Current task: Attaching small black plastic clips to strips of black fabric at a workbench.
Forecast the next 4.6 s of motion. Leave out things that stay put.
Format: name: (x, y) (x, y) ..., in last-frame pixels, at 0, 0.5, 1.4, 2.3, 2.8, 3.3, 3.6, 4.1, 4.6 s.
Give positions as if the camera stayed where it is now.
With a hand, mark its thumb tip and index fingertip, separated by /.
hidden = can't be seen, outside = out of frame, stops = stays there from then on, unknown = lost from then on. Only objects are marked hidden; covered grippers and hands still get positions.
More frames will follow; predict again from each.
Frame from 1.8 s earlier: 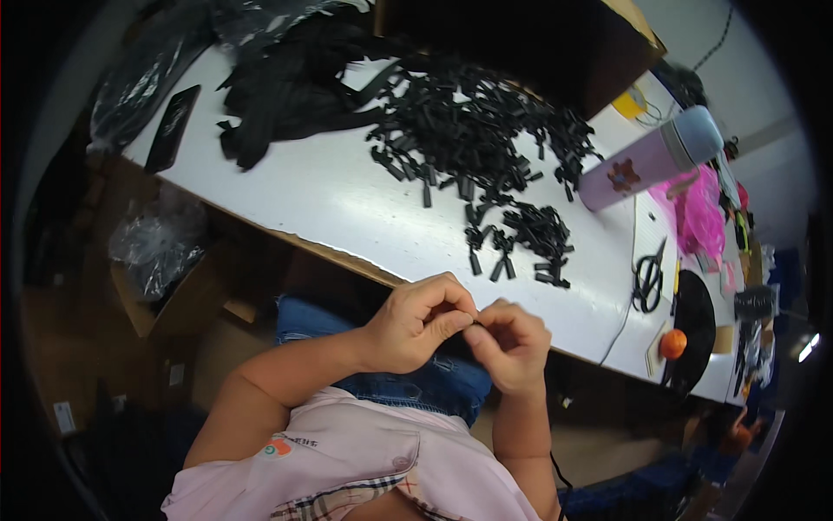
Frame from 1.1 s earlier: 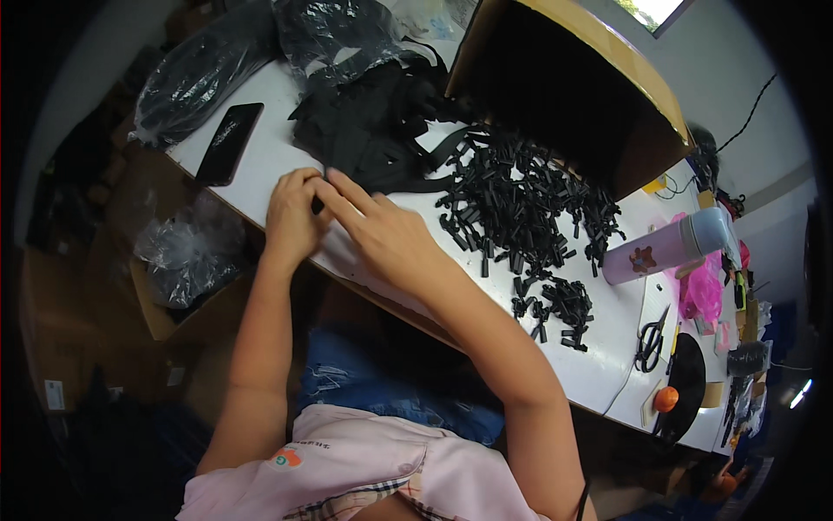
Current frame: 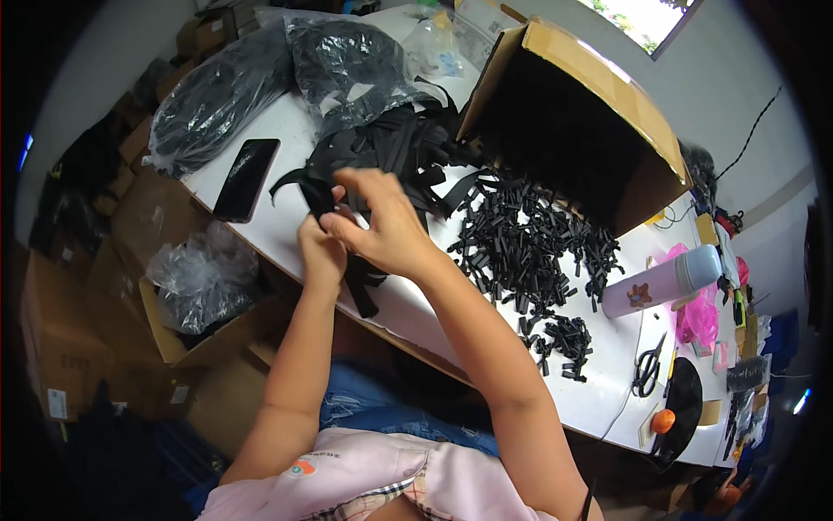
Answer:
bundle of black fabric strips: (332, 215) (260, 187) (419, 80) (450, 172) (469, 160) (455, 151) (460, 160) (519, 189) (543, 196)
left hand: (338, 204)/(341, 191) (296, 163)/(306, 160) (450, 81)/(449, 89) (451, 184)/(454, 154) (459, 184)/(458, 171) (468, 152)/(466, 152) (472, 116)/(477, 129) (532, 193)/(519, 204) (543, 239)/(537, 220)
right hand: (339, 221)/(354, 170) (413, 205)/(417, 197) (490, 149)/(499, 141) (461, 195)/(456, 178) (510, 195)/(508, 173) (608, 185)/(607, 158) (594, 201)/(594, 158) (560, 182)/(568, 157) (619, 167)/(589, 162)

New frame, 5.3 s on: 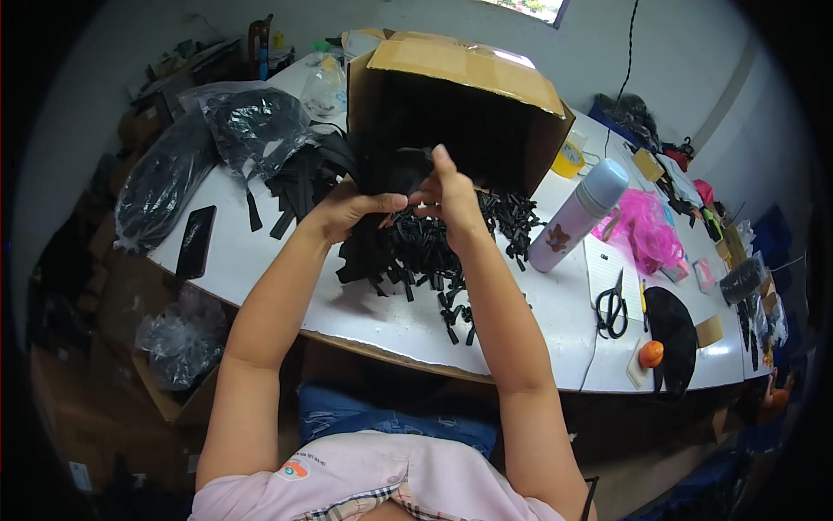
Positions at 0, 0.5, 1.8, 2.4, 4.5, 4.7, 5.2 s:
bundle of black fabric strips: (377, 182) (378, 213) (390, 181) (390, 201) (403, 274) (430, 303) (424, 314)
left hand: (405, 202)/(397, 189) (395, 175)/(397, 184) (419, 175)/(419, 167) (394, 157)/(398, 153) (423, 283)/(432, 279) (452, 325)/(455, 306) (427, 301)/(438, 298)
right hand: (442, 149)/(419, 170) (476, 158)/(426, 179) (497, 163)/(495, 154) (395, 218)/(411, 187) (443, 311)/(452, 284) (444, 315)/(439, 318) (464, 320)/(458, 312)

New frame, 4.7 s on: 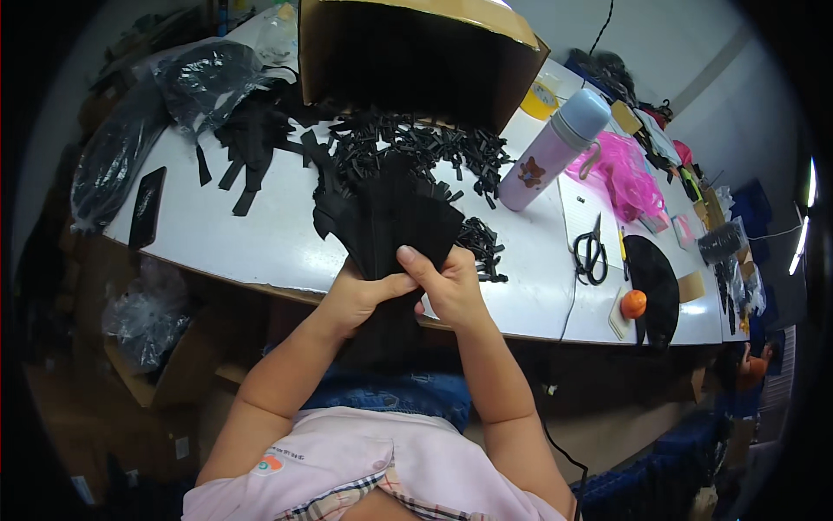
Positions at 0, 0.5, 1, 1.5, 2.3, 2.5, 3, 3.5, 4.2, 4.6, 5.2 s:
bundle of black fabric strips: (387, 241) (381, 255) (385, 245) (373, 254) (388, 268) (389, 263) (374, 274) (375, 273) (376, 278) (374, 277) (329, 256)
left hand: (412, 266)/(416, 245) (385, 240)/(397, 238) (371, 239)/(401, 241) (369, 241)/(400, 241) (376, 249)/(412, 261) (410, 300)/(419, 288) (401, 311)/(407, 306) (397, 296)/(406, 282) (399, 303)/(408, 295) (386, 286)/(405, 282) (352, 255)/(370, 260)
right hand: (403, 254)/(398, 258) (426, 259)/(420, 250) (390, 276)/(398, 247) (391, 272)/(406, 248) (388, 267)/(390, 251) (391, 274)/(393, 257) (593, 266)/(560, 252) (403, 267)/(408, 244) (403, 282)/(394, 295) (406, 283)/(395, 286) (430, 299)/(415, 295)

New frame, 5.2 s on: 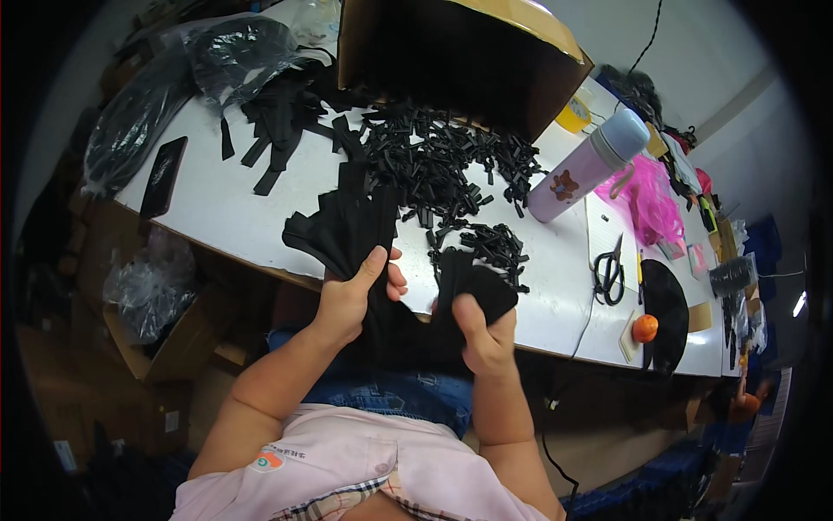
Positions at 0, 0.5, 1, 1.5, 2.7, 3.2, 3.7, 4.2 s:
bundle of black fabric strips: (358, 247) (405, 280) (438, 366) (338, 271) (369, 283) (384, 293) (367, 282) (364, 291)
left hand: (380, 248)/(397, 256) (426, 333)/(440, 293) (411, 387)/(425, 370) (377, 306)/(389, 298) (400, 307)/(410, 309) (413, 326)/(420, 326) (405, 298)/(413, 295) (404, 319)/(407, 311)
right hand: (462, 304)/(445, 298) (410, 286)/(426, 282) (428, 306)/(404, 316) (489, 333)/(479, 340) (460, 259)/(467, 225) (453, 294)/(442, 293) (488, 361)/(483, 343) (444, 293)/(455, 266)

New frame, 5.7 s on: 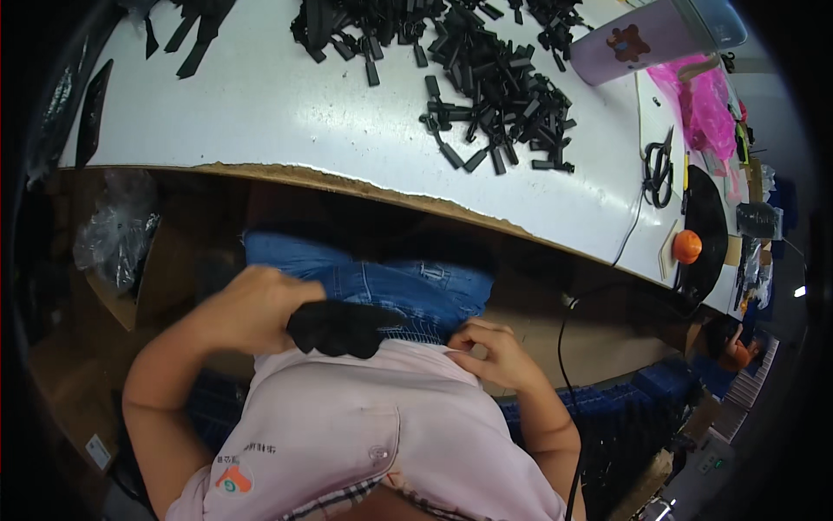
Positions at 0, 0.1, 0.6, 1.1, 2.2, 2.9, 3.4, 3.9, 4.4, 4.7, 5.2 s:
bundle of black fabric strips: (332, 328) (323, 331) (314, 314) (352, 278) (209, 241) (362, 225) (357, 220) (354, 216) (365, 330) (334, 204) (342, 199)
left hand: (309, 336)/(312, 312) (307, 354)/(307, 329) (318, 349)/(298, 316) (353, 321)/(339, 299) (302, 256)/(306, 232) (417, 260)/(419, 239) (425, 240)/(429, 228) (427, 244)/(429, 225) (426, 273)/(425, 261) (403, 224)/(404, 212) (414, 218)/(417, 199)
right hand: (450, 354)/(454, 344) (457, 358)/(460, 346) (455, 350)/(457, 347) (425, 309)/(429, 295) (434, 360)/(425, 340) (424, 247)/(426, 240) (433, 243)/(436, 243) (437, 238)/(439, 241) (428, 258)/(430, 254) (470, 164)/(468, 145) (449, 204)/(452, 189)

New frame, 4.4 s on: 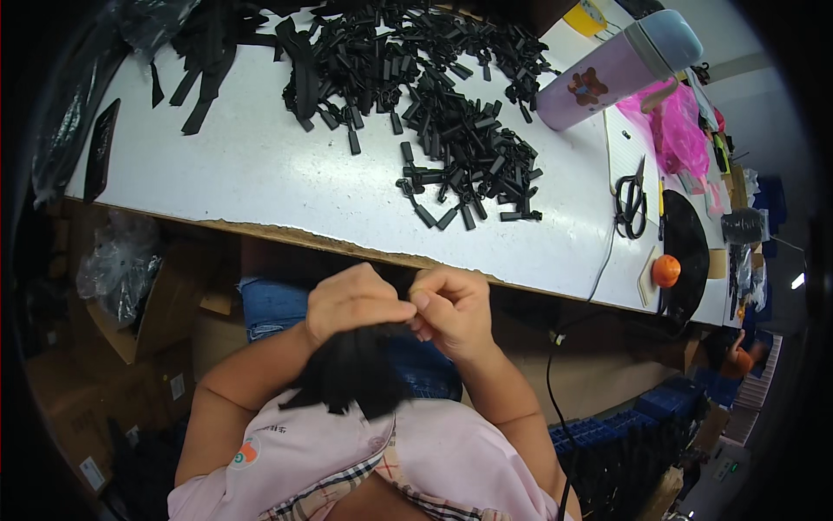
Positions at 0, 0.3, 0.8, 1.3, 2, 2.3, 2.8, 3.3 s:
bundle of black fabric strips: (354, 367) (326, 257) (333, 253) (330, 264) (331, 266) (331, 275) (335, 282) (347, 270)
small black plastic clip: hidden hidden (398, 233) (396, 246) (402, 262) (404, 270) (408, 281) hidden
left hand: (407, 317)/(405, 306) (387, 275)/(388, 264) (396, 269)/(399, 252) (396, 279)/(403, 264) (395, 287)/(402, 271) (394, 287)/(399, 269) (395, 301)/(400, 283) (399, 301)/(401, 285)
right hand: (409, 304)/(411, 300) (446, 218)/(443, 201) (425, 256)/(427, 243) (410, 278)/(411, 258) (405, 288)/(405, 285) (406, 293)/(402, 286) (407, 299)/(413, 292) (408, 296)/(412, 284)

